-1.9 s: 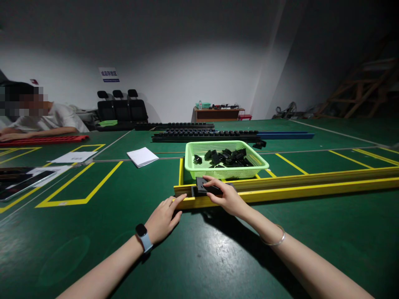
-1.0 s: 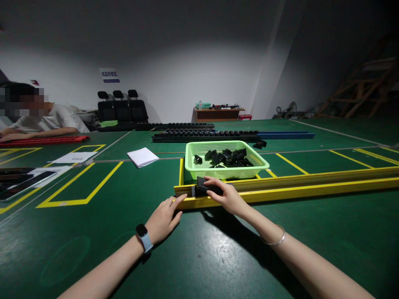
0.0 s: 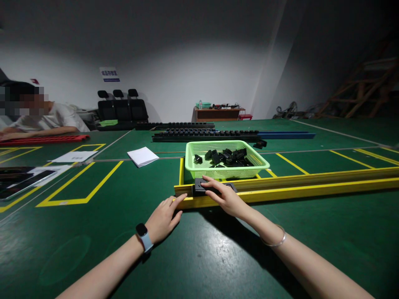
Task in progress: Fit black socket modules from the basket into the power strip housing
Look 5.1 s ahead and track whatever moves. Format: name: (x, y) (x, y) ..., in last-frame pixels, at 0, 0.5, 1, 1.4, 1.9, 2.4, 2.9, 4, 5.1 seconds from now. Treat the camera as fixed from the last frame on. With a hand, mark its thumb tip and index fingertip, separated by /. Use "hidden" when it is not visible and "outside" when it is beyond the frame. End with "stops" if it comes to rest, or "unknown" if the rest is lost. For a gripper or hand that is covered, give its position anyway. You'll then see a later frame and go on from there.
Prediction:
black three-pin socket module: (201, 185) (200, 186) (202, 184) (201, 185) (201, 182) (168, 189) (167, 194) stops
left hand: (181, 211)/(187, 194) (181, 211)/(187, 195) (180, 211)/(187, 195) (180, 211)/(187, 194) (180, 210)/(181, 189) (157, 189)/(165, 188) (163, 190)/(167, 196) stops
right hand: (208, 192)/(201, 186) (208, 193)/(201, 187) (208, 193)/(205, 187) (208, 196)/(204, 189) (204, 191)/(205, 179) (170, 198)/(172, 179) (169, 203)/(170, 184) stops

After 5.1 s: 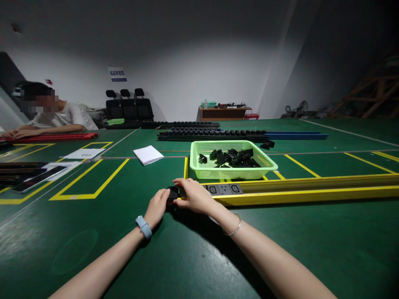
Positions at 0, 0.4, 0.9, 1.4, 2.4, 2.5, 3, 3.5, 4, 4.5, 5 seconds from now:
black three-pin socket module: (173, 194) (173, 194) (173, 194) (174, 194) (172, 194) (172, 194) (176, 195) (177, 195) (178, 195) (178, 195) (182, 194)
left hand: (170, 189)/(172, 197) (170, 190)/(171, 198) (171, 190)/(172, 199) (171, 191)/(172, 198) (167, 191)/(172, 197) (168, 190)/(172, 196) (172, 191)/(178, 194) stops
right hand: (176, 203)/(173, 183) (176, 202)/(173, 183) (176, 202)/(172, 184) (175, 203)/(173, 187) (175, 202)/(173, 186) (176, 202)/(173, 186) (175, 204)/(173, 190) (176, 203)/(174, 193) (175, 204)/(178, 194) stops

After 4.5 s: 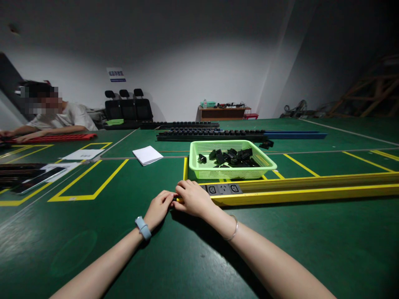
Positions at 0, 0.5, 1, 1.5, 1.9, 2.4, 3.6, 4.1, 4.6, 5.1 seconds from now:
black three-pin socket module: (177, 195) (180, 194) (184, 193) (188, 191) stops
long yellow power strip housing: (291, 190) (291, 190) (291, 190) (294, 190) (311, 194) (311, 194) (303, 191) stops
left hand: (174, 194)/(179, 196) (174, 194)/(179, 197) (174, 194)/(179, 198) (184, 205)/(186, 200) (183, 205)/(184, 201) (184, 206)/(185, 201) (180, 200)/(182, 203) stops
right hand: (173, 204)/(179, 196) (174, 203)/(178, 196) (172, 203)/(178, 196) (194, 168)/(193, 171) (235, 179)/(233, 179) (240, 201)/(233, 188) (240, 199)/(231, 190) (233, 201)/(230, 188) (235, 197)/(230, 189) (237, 198)/(231, 189)

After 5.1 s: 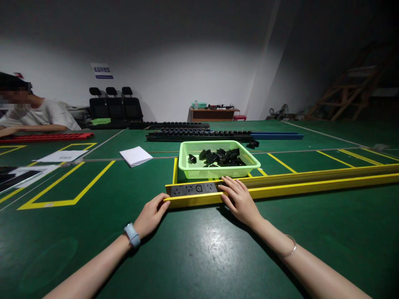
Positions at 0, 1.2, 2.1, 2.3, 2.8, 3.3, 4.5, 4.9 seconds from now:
right hand: (224, 196)/(219, 187) (222, 199)/(216, 192) (221, 200)/(213, 189) (221, 200)/(213, 189) (222, 199)/(214, 190) (222, 201)/(214, 190) (218, 203)/(210, 192) (218, 204)/(210, 191)

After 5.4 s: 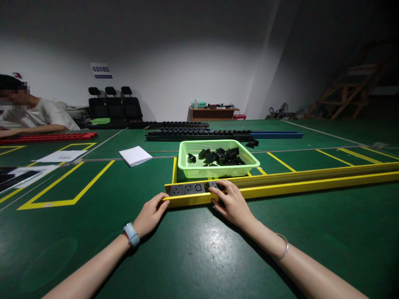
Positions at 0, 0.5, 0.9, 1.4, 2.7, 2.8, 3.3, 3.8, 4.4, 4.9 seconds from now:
black three-pin socket module: (188, 189) (188, 189) (188, 189) (188, 189) (188, 189) (188, 189) (188, 189) (195, 189) (201, 188) (201, 187)
black IEC socket module: (198, 188) (198, 188) (198, 188) (198, 188) (212, 186) (211, 186) hidden hidden hidden hidden
left hand: (169, 201)/(171, 202) (168, 200)/(165, 202) (167, 202)/(165, 210) (169, 203)/(167, 211) stops
right hand: (216, 200)/(211, 190) (216, 199)/(213, 189) (217, 199)/(212, 189) (213, 203)/(207, 189) (215, 202)/(209, 189) (215, 202)/(209, 189) (207, 210)/(200, 191) (207, 208)/(202, 191) (210, 207)/(205, 190) (211, 206)/(205, 190)

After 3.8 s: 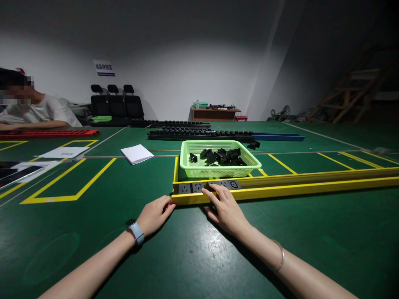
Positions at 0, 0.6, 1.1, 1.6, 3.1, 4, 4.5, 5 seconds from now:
black three-pin socket module: (185, 189) (185, 189) (185, 189) (185, 189) (186, 188) (193, 188) stops
right hand: (209, 207)/(204, 190) (211, 206)/(207, 190) (212, 206)/(207, 189) (212, 207)/(205, 190) (184, 210)/(192, 187) (186, 212)/(190, 186) (188, 201)/(199, 197) (217, 156)/(213, 152)

